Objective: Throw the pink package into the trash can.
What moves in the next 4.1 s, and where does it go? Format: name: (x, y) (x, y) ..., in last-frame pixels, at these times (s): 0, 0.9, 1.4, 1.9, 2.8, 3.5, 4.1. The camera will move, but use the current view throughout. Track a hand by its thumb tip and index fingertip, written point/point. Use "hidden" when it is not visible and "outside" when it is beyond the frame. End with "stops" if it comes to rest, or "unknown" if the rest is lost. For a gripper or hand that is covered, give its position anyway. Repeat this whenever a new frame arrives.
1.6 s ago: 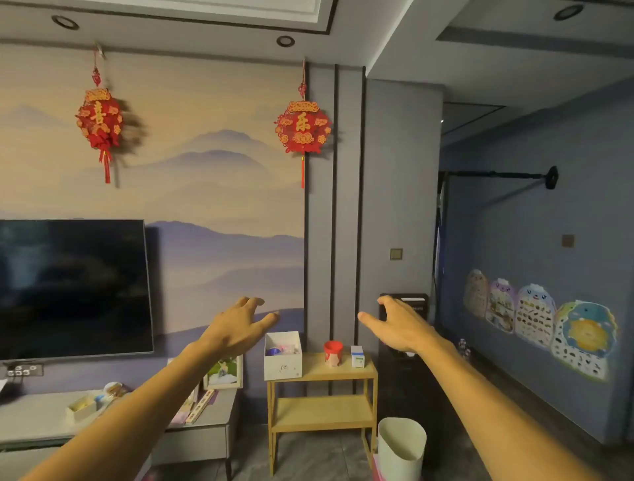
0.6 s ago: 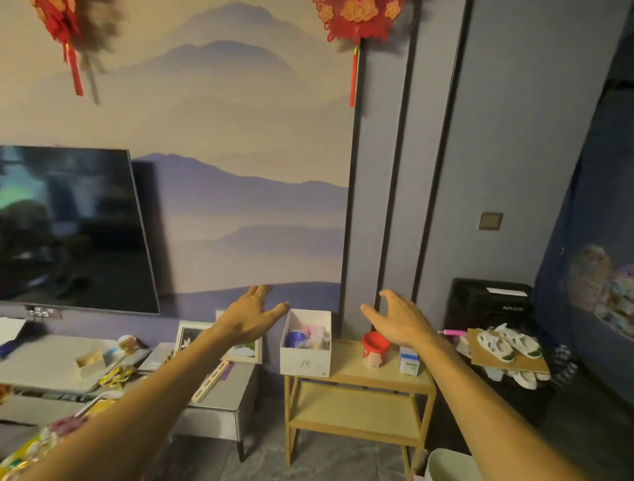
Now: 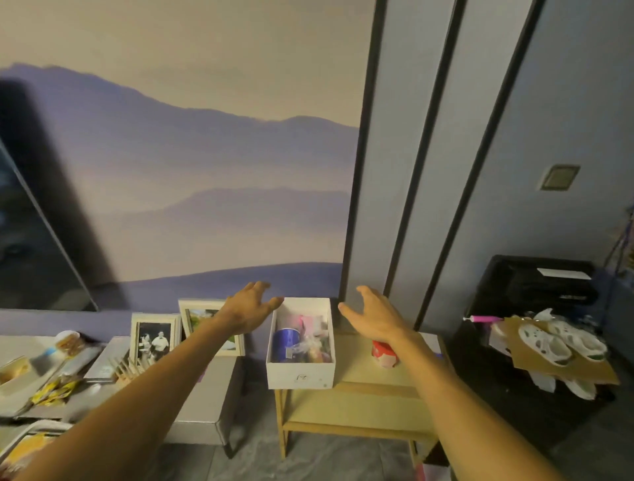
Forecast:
pink package: (296, 322) (299, 317) (299, 323) (307, 271) (490, 354) (551, 429) outside
pink package: (311, 324) (308, 319) (309, 323) (333, 272) (548, 399) (581, 474) outside
left hand: (284, 295)/(270, 283) (296, 318)/(297, 310) (290, 323)/(290, 318) (307, 281)/(306, 266) (487, 372)/(490, 348) (559, 446)/(546, 428) outside/(482, 473)
right hand: (338, 302)/(354, 289) (303, 320)/(316, 315) (302, 329)/(318, 316) (327, 276)/(335, 273) (533, 403)/(581, 403) (571, 477)/outside outside

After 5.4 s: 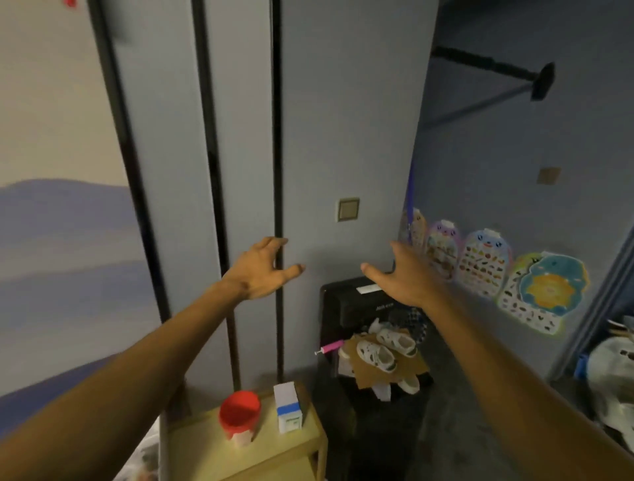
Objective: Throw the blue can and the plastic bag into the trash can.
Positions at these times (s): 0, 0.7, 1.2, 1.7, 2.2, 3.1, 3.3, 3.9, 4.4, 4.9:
blue can: outside outside outside outside (109, 477) (148, 319) (222, 319) (370, 410) outside outside
clear plastic bag with wrappers: (129, 478) (129, 478) (129, 478) (124, 477) (125, 468) (178, 317) (260, 322) (406, 421) outside outside
left hand: (305, 264)/(286, 238) (58, 335)/(42, 323) (78, 461)/(72, 425) outside/(112, 454) outside/(110, 441) (135, 343)/(139, 286) (212, 344)/(216, 284) (374, 435)/(373, 374) outside outside/(368, 470)
right hand: (360, 264)/(383, 240) (122, 333)/(161, 294) (94, 439)/(122, 406) outside/(129, 456) (122, 470)/(128, 455) (182, 305)/(198, 297) (265, 318)/(279, 306) (400, 423)/(414, 413) outside outside

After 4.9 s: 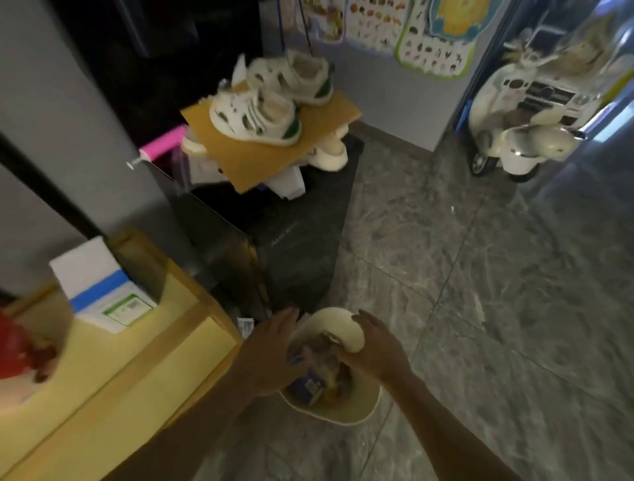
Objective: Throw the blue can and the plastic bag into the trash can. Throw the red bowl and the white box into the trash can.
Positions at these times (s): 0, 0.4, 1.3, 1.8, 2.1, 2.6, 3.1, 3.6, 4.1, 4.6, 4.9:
red bowl-shaped tub: (18, 355) (18, 355) (18, 355) (18, 355) (18, 355) outside outside hidden (319, 195) (312, 350) (310, 359)
small white box with blue stripe: (102, 286) (102, 286) (102, 286) (102, 286) (102, 286) (81, 278) outside outside (466, 201) (360, 359) (341, 368)
left hand: (315, 353)/(297, 303) outside unknown
right hand: (328, 341)/(351, 311) (390, 8)/outside unknown

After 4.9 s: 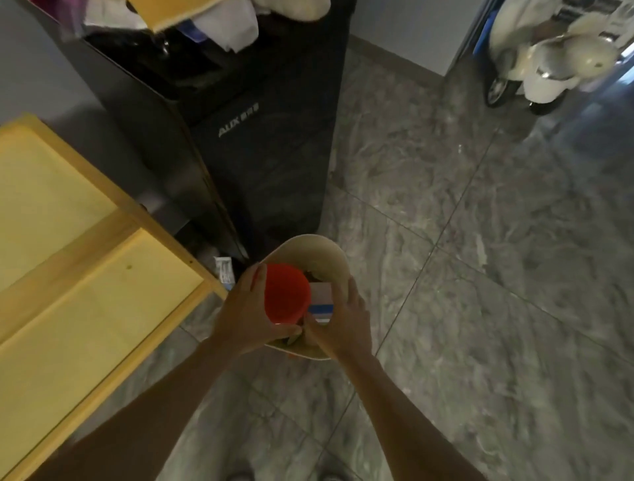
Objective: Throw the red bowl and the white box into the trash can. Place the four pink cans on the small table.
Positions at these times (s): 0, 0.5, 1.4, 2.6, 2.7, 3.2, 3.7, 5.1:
small white box with blue stripe: (320, 303) (333, 307) hidden hidden hidden hidden hidden hidden
left hand: (306, 330)/(268, 261) (259, 134)/(206, 69) unknown
right hand: (299, 311)/(334, 274) (366, 161)/(428, 106) unknown

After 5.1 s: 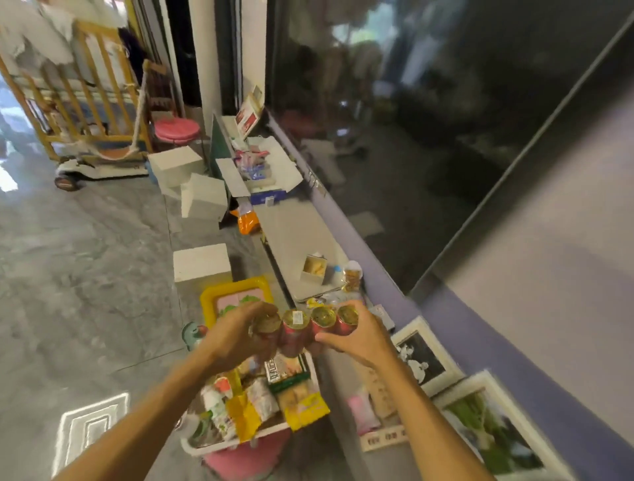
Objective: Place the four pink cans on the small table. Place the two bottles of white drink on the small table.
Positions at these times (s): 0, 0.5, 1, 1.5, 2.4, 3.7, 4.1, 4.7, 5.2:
four-pack of pink cans: (305, 328) outside hidden hidden outside outside stops
left hand: (269, 350)/(275, 311) outside/(559, 431) unknown
right hand: (317, 337)/(340, 308) outside unknown

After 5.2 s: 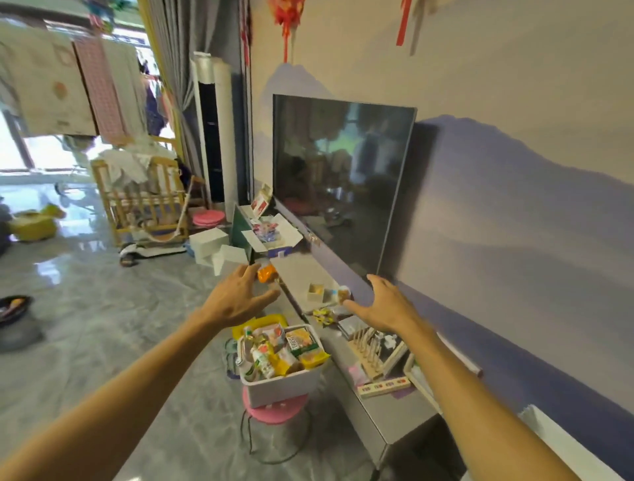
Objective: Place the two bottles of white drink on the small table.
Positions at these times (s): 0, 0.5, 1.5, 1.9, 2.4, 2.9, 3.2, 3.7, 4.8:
white drink bottle: (248, 369) (248, 369) (247, 363) (246, 308) (274, 219) (410, 253) (577, 369) outside outside
white drink bottle: (263, 363) (263, 363) (258, 359) (266, 302) (302, 219) (449, 267) outside outside outside
left hand: (284, 288)/(264, 262) (262, 309)/(239, 307) (259, 365)/(249, 365) (256, 315)/(249, 309) (283, 225)/(277, 218) (419, 262)/(416, 249) (596, 385)/(585, 353) outside outside
right hand: (343, 301)/(368, 274) (280, 306)/(293, 294) (259, 372)/(262, 356) (259, 310)/(268, 299) (294, 228)/(308, 213) (433, 273)/(462, 254) (633, 415)/outside outside outside

